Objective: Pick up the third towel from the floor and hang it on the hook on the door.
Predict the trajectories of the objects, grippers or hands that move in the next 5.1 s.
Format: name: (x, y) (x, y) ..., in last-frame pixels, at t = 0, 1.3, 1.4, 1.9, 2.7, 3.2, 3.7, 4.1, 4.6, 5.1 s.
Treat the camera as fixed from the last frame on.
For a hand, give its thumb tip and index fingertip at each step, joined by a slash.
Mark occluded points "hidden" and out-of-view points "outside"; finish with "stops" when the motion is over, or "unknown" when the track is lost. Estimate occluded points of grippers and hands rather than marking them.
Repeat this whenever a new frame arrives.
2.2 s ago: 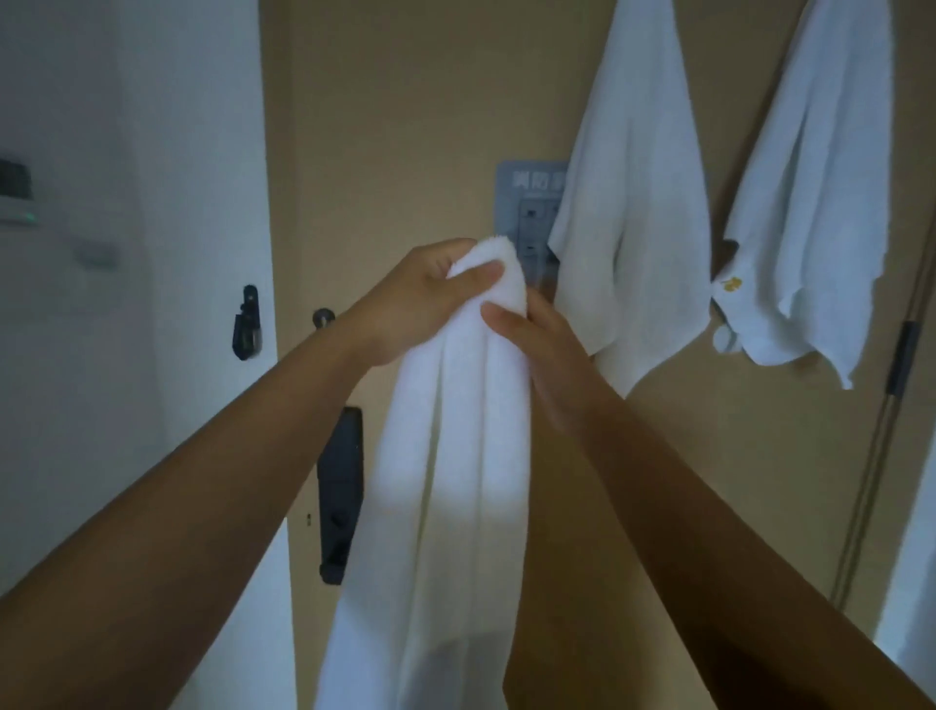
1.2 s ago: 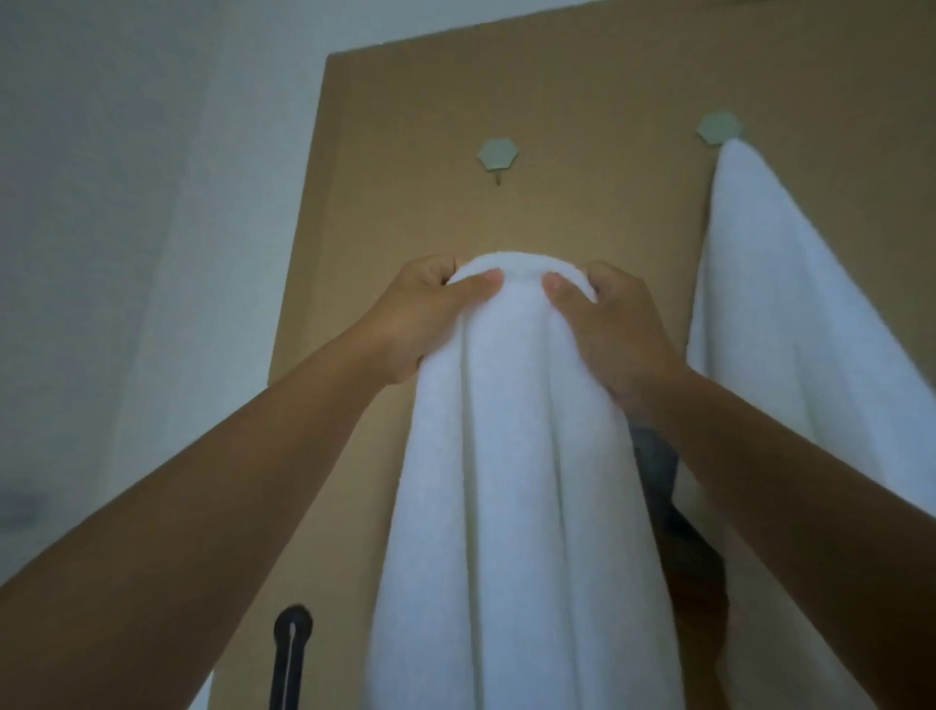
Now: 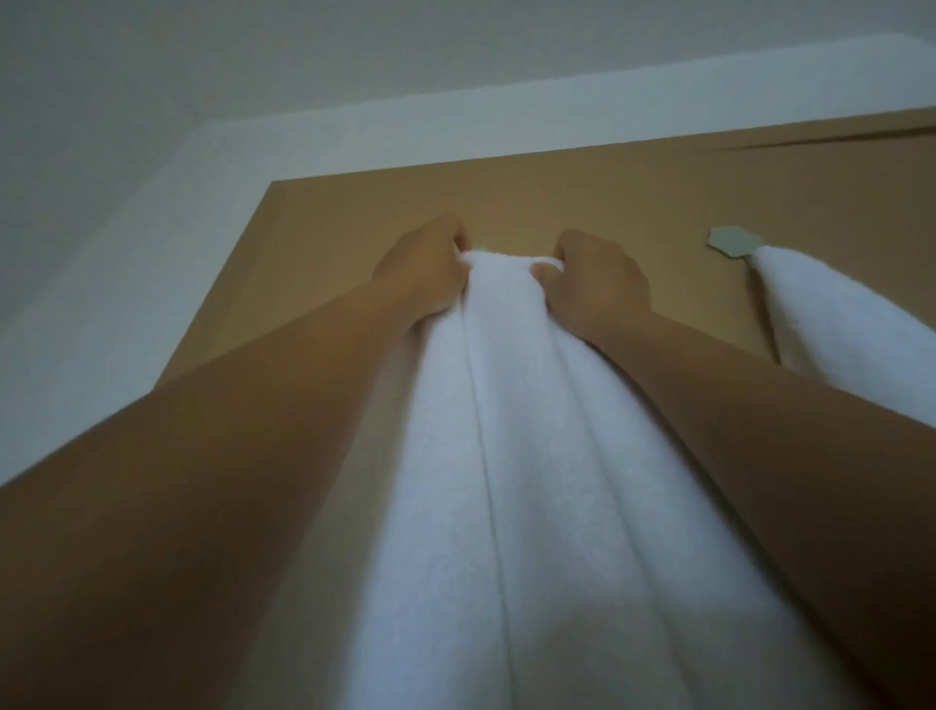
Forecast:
white towel with gold lettering: (534, 490) outside outside outside outside outside outside stops
left hand: (461, 260)/(473, 254) (443, 495)/(464, 511) (463, 526)/(459, 535) outside outside outside unknown
right hand: (542, 255)/(556, 260) (449, 476)/(487, 476) (419, 529)/(479, 492) outside/(546, 595) outside outside unknown

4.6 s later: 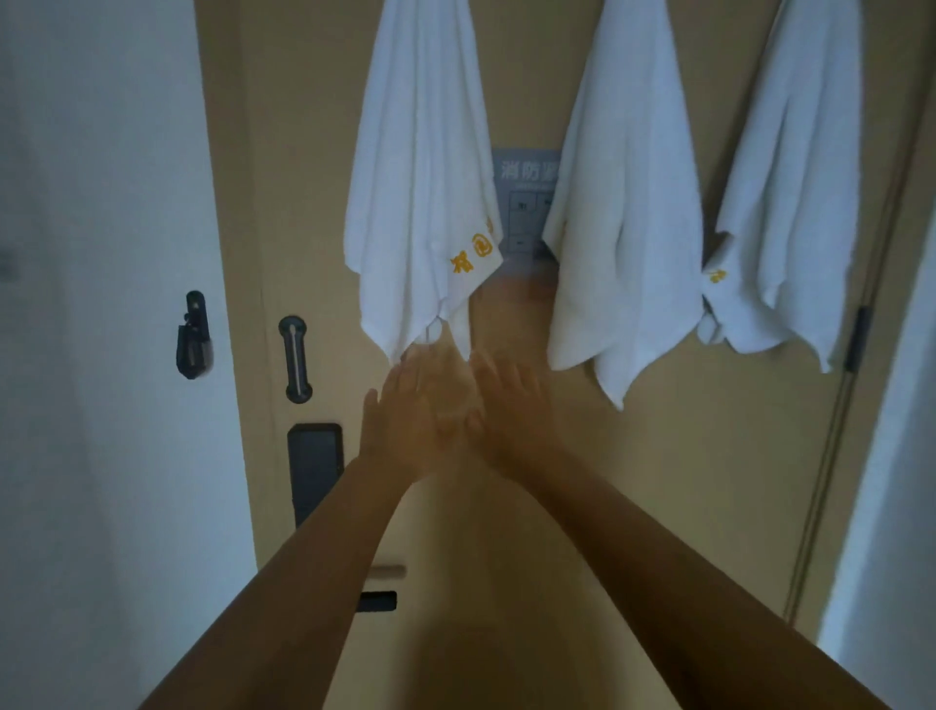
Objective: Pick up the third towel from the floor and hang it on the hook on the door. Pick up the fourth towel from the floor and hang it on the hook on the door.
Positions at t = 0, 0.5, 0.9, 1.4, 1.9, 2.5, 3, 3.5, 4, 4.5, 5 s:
left hand: (450, 410)/(428, 352) (628, 533)/(606, 445) outside unknown
right hand: (464, 403)/(474, 349) (663, 565)/(678, 483) unknown

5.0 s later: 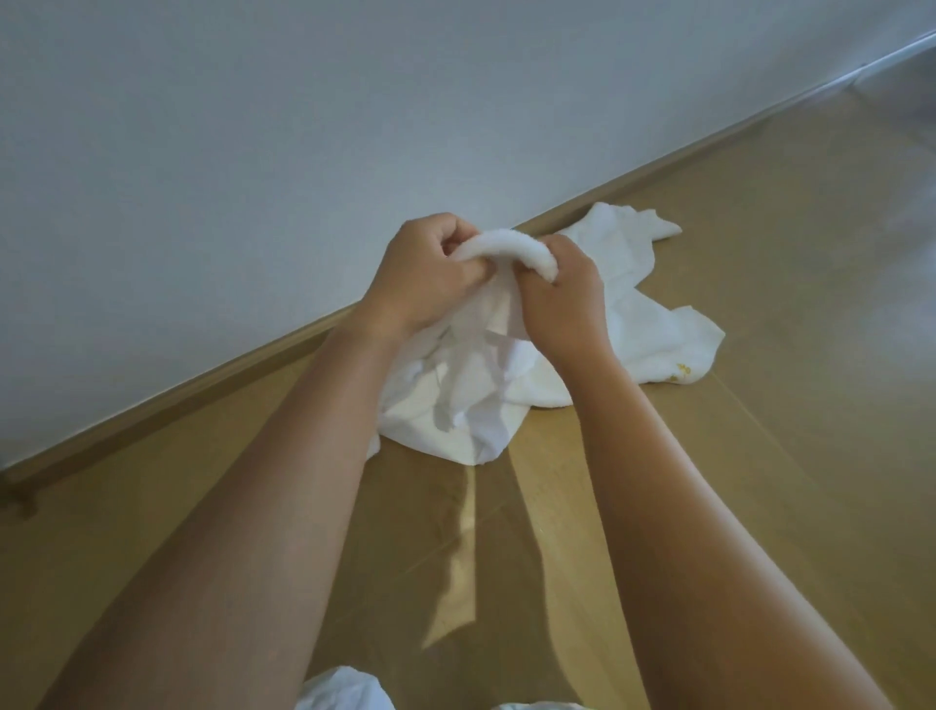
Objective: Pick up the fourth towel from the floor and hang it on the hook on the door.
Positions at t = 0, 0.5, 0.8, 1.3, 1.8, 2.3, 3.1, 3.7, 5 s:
white towel with gold lettering: (475, 322) outside hidden hidden hidden hidden hidden hidden hidden
left hand: (491, 260)/(491, 247) outside unknown
right hand: (529, 257)/(518, 264) outside unknown

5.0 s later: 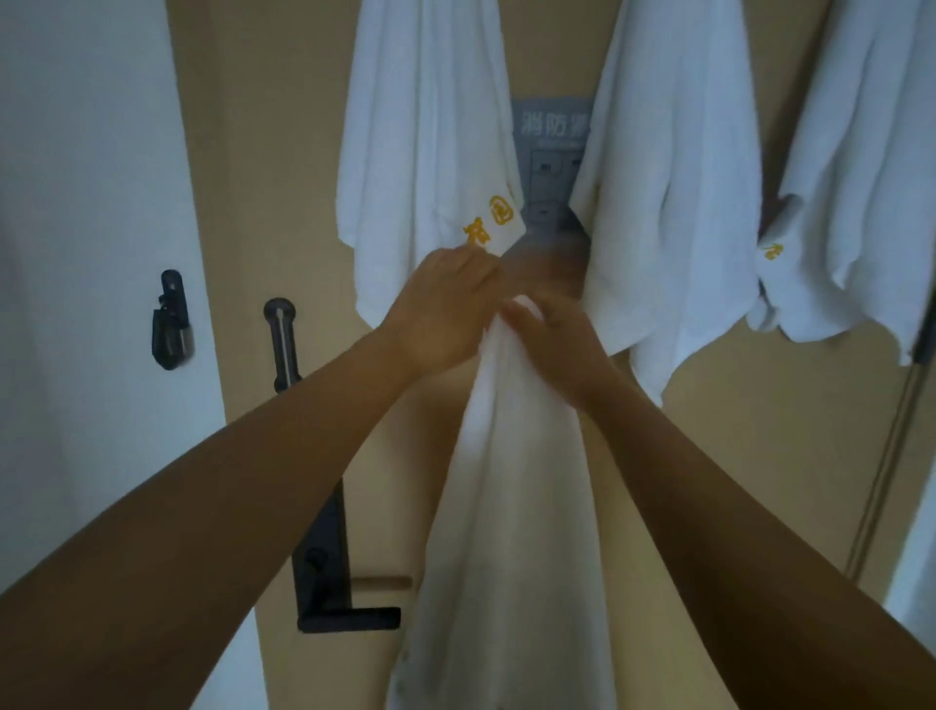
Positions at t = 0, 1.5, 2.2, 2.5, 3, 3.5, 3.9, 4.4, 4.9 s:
white towel with gold lettering: (429, 132) (331, 143) (343, 156) (360, 160) (399, 184) (399, 184) (399, 184) (399, 184) (405, 143)
white towel with gold lettering: (509, 527) (413, 454) (402, 481) (398, 477) (399, 490) (405, 501) (415, 493) (425, 501) (416, 491)
left hand: (469, 314)/(486, 302) (398, 303)/(369, 264) (399, 300)/(379, 278) (406, 313)/(397, 291) (427, 353)/(428, 340) (391, 383)/(378, 404) (397, 370)/(396, 376) (380, 384)/(388, 381) (403, 265)/(409, 263)
right hand: (507, 300)/(501, 324) (418, 276)/(428, 277) (449, 304)/(446, 308) (445, 320)/(441, 326) (447, 318)/(435, 322) (440, 357)/(445, 347) (455, 365)/(457, 362) (456, 373)/(457, 367) (417, 242)/(418, 263)

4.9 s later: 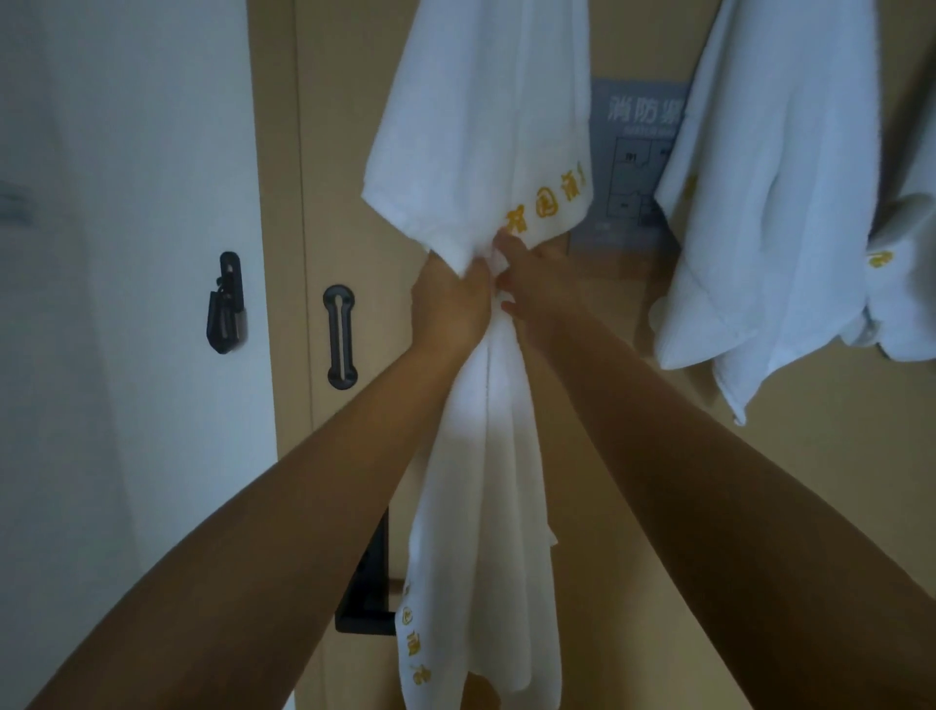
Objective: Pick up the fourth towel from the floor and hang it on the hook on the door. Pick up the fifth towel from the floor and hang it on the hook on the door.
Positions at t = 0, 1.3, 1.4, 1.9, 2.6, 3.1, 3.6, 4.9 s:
white towel with gold lettering: (486, 124) (507, 206) (507, 206) (507, 206) hidden hidden hidden hidden
white towel with gold lettering: (483, 498) (482, 520) (480, 522) (492, 516) outside hidden hidden hidden
left hand: (482, 253)/(487, 251) (452, 470)/(434, 457) (439, 465)/(426, 464) (472, 572)/(447, 608) outside unknown
right hand: (497, 229)/(496, 252) (497, 466)/(525, 445) (513, 466)/(537, 450) (536, 553)/(553, 535) unknown

